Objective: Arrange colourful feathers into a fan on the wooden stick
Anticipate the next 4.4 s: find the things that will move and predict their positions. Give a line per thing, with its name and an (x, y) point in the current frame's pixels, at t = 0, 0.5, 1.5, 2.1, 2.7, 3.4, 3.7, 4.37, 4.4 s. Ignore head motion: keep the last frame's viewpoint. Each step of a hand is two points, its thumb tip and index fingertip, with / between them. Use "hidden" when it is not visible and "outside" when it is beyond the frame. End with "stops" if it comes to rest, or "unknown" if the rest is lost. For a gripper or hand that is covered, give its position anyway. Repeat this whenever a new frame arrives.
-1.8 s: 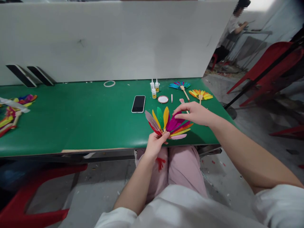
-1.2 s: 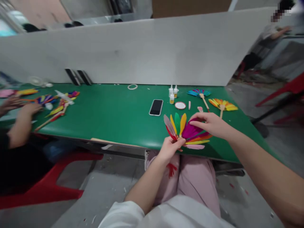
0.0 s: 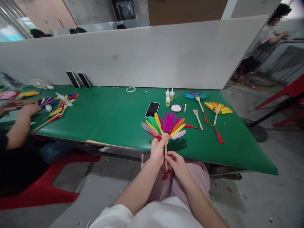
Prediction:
multicoloured feather fan with wooden handle: (165, 132) (176, 124) (154, 101) (157, 102) (165, 103) (157, 106) (157, 109) (160, 113) (160, 113)
left hand: (167, 134)/(167, 133) (155, 137)/(154, 131) (159, 108)/(165, 109) (161, 109)/(167, 111) (165, 112)/(170, 114) (136, 102)/(143, 98) (147, 103)/(147, 102) (155, 107)/(154, 106) (155, 107)/(154, 106)
right hand: (165, 156)/(164, 156) (175, 149)/(174, 147) (160, 119)/(161, 119) (160, 118)/(159, 120) (162, 116)/(162, 118) (161, 118)/(160, 119) (164, 117)/(162, 116) (164, 115)/(164, 120) (164, 115)/(164, 120)

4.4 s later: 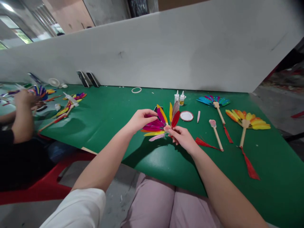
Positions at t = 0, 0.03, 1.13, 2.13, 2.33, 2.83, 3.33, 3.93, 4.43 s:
left hand: (158, 118)/(158, 116) (158, 118)/(158, 115) (161, 120)/(159, 108) (159, 116)/(158, 106) (155, 116)/(154, 106) (158, 115)/(158, 105) (162, 115)/(158, 114) (161, 114)/(159, 114) (152, 107)/(152, 107)

